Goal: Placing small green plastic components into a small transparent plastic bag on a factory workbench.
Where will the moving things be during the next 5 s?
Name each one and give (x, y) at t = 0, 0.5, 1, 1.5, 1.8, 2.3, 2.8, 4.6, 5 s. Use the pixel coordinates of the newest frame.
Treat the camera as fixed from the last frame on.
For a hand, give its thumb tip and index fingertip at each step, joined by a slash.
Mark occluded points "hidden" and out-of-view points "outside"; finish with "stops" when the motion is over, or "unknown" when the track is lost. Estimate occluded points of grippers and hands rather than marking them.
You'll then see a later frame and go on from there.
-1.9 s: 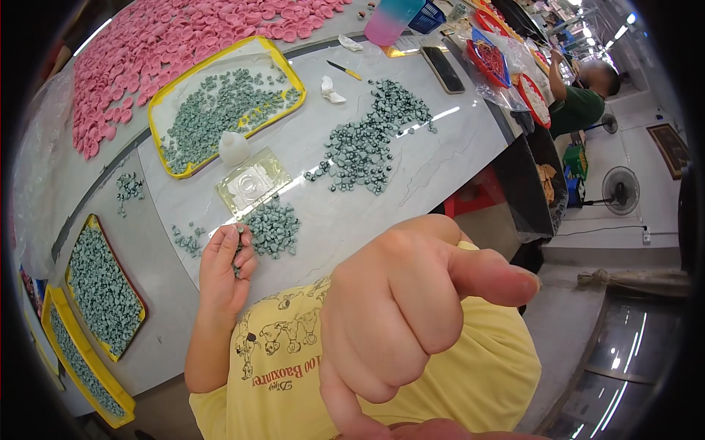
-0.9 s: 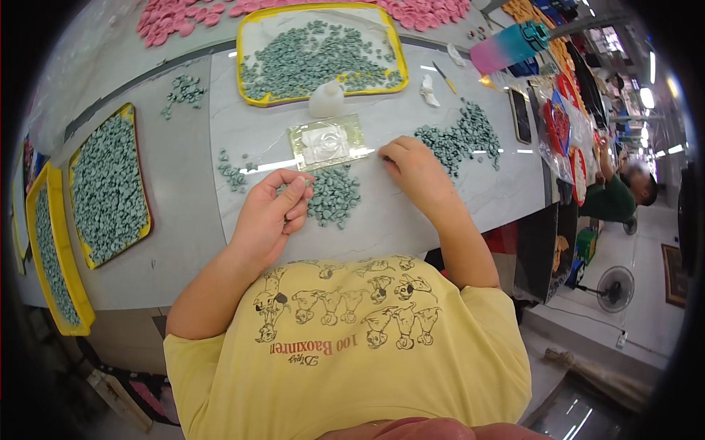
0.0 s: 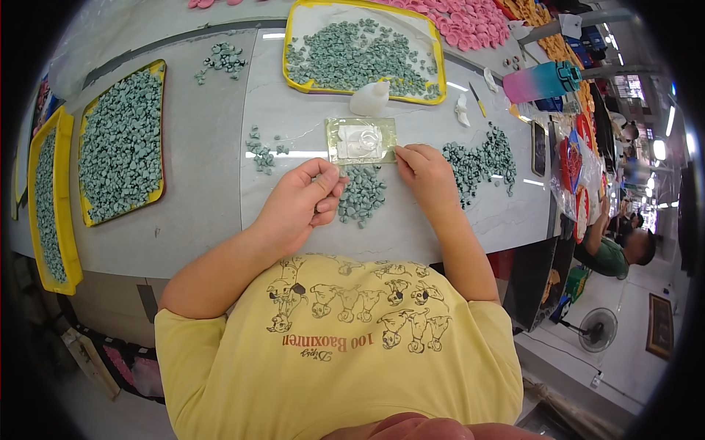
handful of small green plastic parts: (319, 181) (300, 182) (290, 181) (288, 210) (289, 212) hidden hidden hidden (293, 194)
small green plastic component: (394, 148) (362, 144) (355, 148) (324, 172) (312, 178) (308, 182) (343, 176) hidden hidden
small green plastic component: hidden hidden hidden hidden hidden hidden hidden (328, 188) (347, 153)
left hand: (334, 170)/(338, 179) (323, 179)/(330, 177) (310, 175)/(315, 180) (297, 170)/(299, 194) (298, 171)/(294, 200) (298, 174)/(298, 197) (316, 182)/(313, 205) (319, 191)/(334, 193) (315, 192)/(328, 188)
right hand: (400, 159)/(401, 150) (377, 161)/(369, 145) (361, 160)/(361, 149) (329, 180)/(332, 175) (323, 193)/(317, 184) (317, 198)/(315, 189) (353, 191)/(349, 177) (343, 199)/(338, 188) (363, 170)/(354, 156)

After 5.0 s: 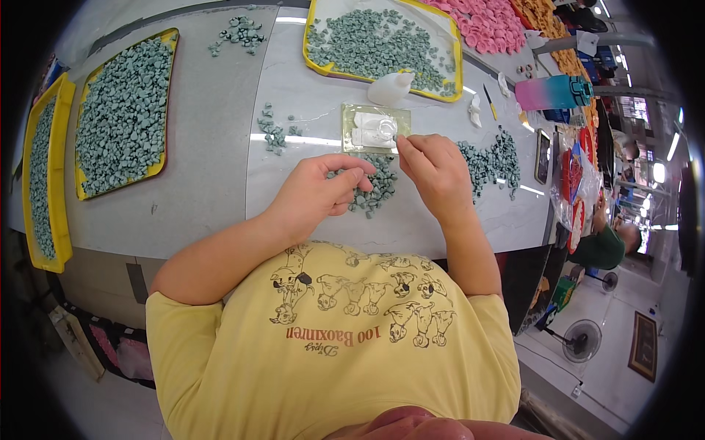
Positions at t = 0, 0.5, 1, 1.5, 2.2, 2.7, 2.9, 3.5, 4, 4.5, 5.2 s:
handful of small green plastic parts: (333, 174) (322, 171) hidden hidden hidden (338, 205) (338, 205) (351, 209) (347, 208) (361, 199) (353, 177)
small green plastic component: (394, 137) (379, 135) (370, 164) (337, 176) (370, 177) (376, 192) (376, 190) (391, 192) (387, 197) (393, 193) hidden
left hand: (358, 173)/(371, 171) (351, 166)/(352, 173) (339, 146)/(330, 186) (330, 150)/(327, 189) (355, 172)/(360, 197) (365, 200)/(370, 214) (368, 201)/(372, 213) (382, 207)/(387, 211) (378, 208)/(380, 216) (390, 198)/(388, 213) (381, 175)/(389, 180)
right hand: (407, 157)/(404, 141) (393, 153)/(387, 135) (372, 174)/(376, 165) (345, 197)/(344, 182) (376, 186)/(381, 176) (380, 200)/(381, 192) (383, 199)/(383, 194) (400, 201)/(400, 189) (395, 205)/(397, 198) (415, 196)/(408, 186) (443, 182)/(441, 169)

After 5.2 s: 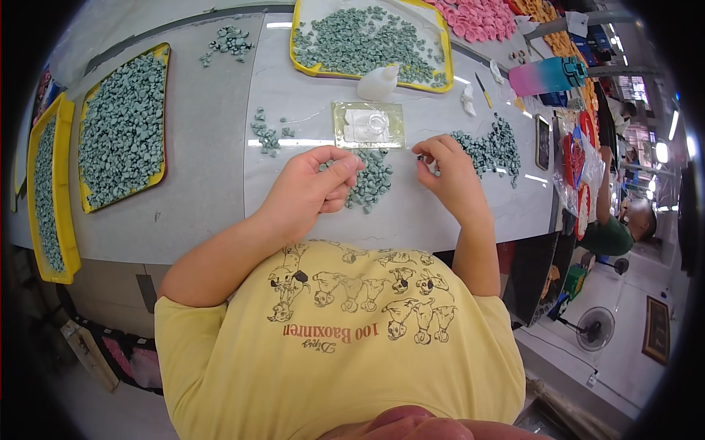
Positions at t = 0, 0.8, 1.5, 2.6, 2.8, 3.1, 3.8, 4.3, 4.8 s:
handful of small green plastic parts: (325, 166) (339, 173) (326, 168) (358, 163) (356, 172) (328, 194) (295, 247) hidden hidden
small green plastic component: (420, 157) (383, 170) (391, 120) (471, 126) (457, 129) (439, 137) (428, 174) (455, 214) (553, 297)
left hand: (351, 162)/(361, 167) (373, 172)/(379, 176) (357, 165)/(363, 160) (406, 151)/(404, 148) (398, 158)/(403, 158) (356, 136)/(360, 136) (298, 203)/(305, 227) (363, 328)/(350, 323) (412, 404)/(408, 399)
right hand: (423, 166)/(420, 154) (396, 186)/(397, 173) (409, 146)/(398, 124) (482, 146)/(486, 130) (468, 149)/(472, 132) (450, 152)/(452, 138) (434, 183)/(436, 175) (460, 222)/(464, 215) (553, 302)/(558, 298)

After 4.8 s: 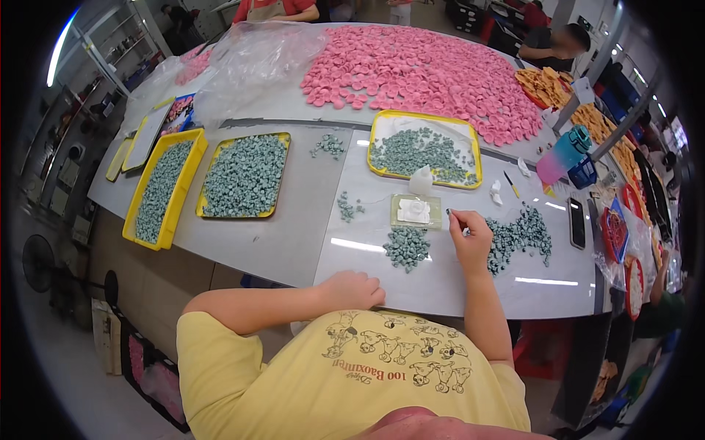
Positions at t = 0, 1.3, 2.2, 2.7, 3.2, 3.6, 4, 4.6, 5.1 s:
handful of small green plastic parts: hidden (350, 161) (353, 163) (354, 168) (369, 171) (370, 176) (362, 178) hidden hidden
small green plastic component: (448, 211) (418, 151) (416, 148) (416, 151) (433, 157) (417, 157) (385, 166) (374, 176) (369, 182)
left hand: (374, 304)/(371, 296) (356, 148)/(364, 153) (363, 145)/(369, 147) (364, 148)/(368, 152) (381, 148)/(383, 151) (381, 157)/(382, 160) (368, 163)/(367, 171) (366, 171)/(360, 184) (366, 175)/(362, 187)
right hand: (454, 218)/(455, 213) (423, 157)/(423, 152) (421, 153)/(421, 147) (422, 157)/(421, 152) (438, 164)/(438, 158) (423, 162)/(422, 158) (389, 167)/(389, 169) (377, 180)/(376, 174) (372, 188)/(371, 181)

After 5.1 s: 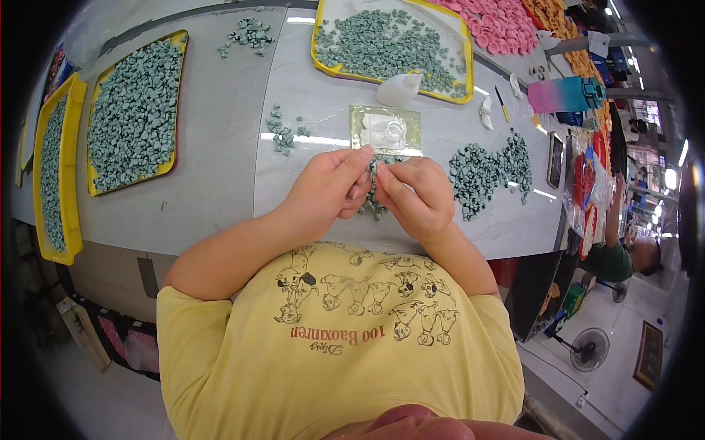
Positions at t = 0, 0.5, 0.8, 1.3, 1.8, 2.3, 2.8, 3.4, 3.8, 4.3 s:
handful of small green plastic parts: hidden hidden hidden (344, 174) (357, 173) (369, 173) (373, 199) (352, 186) (343, 176) (332, 164)
small green plastic component: hidden hidden hidden hidden hidden (457, 185) (393, 169) (386, 176) (397, 139) (387, 135)
left hand: (366, 148)/(358, 182) (358, 145)/(359, 177) (360, 148)/(362, 177) (369, 156)/(367, 176) (397, 169)/(383, 194) (375, 150)/(389, 157) (388, 169)/(397, 186) (375, 181)/(384, 188) (369, 174)/(381, 188) (359, 161)/(373, 160)
right hand: (380, 180)/(383, 172) (371, 170)/(381, 165) (374, 174)/(374, 170) (377, 175)/(380, 168) (462, 167)/(458, 156) (461, 190)/(462, 180) (407, 180)/(404, 165) (397, 184)/(396, 175) (410, 155)/(406, 142) (399, 154)/(392, 139)

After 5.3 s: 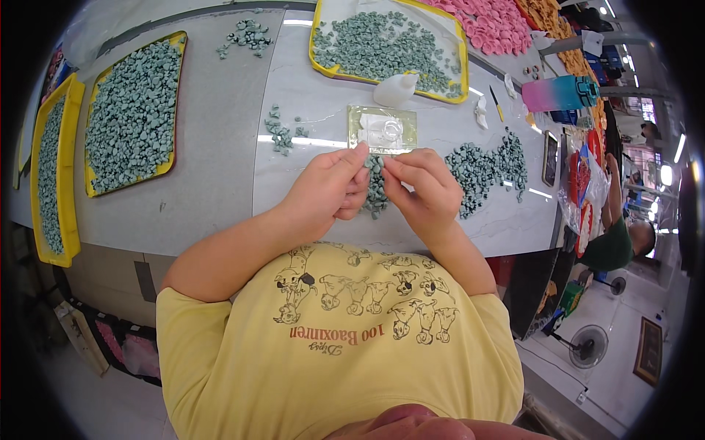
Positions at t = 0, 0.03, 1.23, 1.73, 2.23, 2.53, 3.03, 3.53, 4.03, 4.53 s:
handful of small green plastic parts: hidden hidden (353, 175) (353, 173) (353, 171) (355, 175) (359, 176) (349, 170) (329, 156) hidden
small green plastic component: hidden hidden hidden hidden (450, 154) (400, 170) (394, 172) (404, 157) (389, 133) (367, 159)
left hand: (363, 144)/(355, 178) (363, 144)/(355, 179) (378, 166)/(378, 184) (391, 182)/(386, 201) (386, 164)/(394, 174) (384, 169)/(393, 180) (391, 173)/(395, 181) (383, 167)/(388, 174) (360, 148)/(359, 154) (347, 137)/(344, 165)
right hand: (389, 168)/(393, 160) (387, 170)/(391, 162) (391, 174)/(392, 162) (434, 170)/(428, 159) (456, 160)/(454, 150) (414, 171)/(409, 157) (405, 183)/(403, 168) (411, 172)/(411, 162) (403, 152)/(397, 138) (374, 168)/(376, 163)

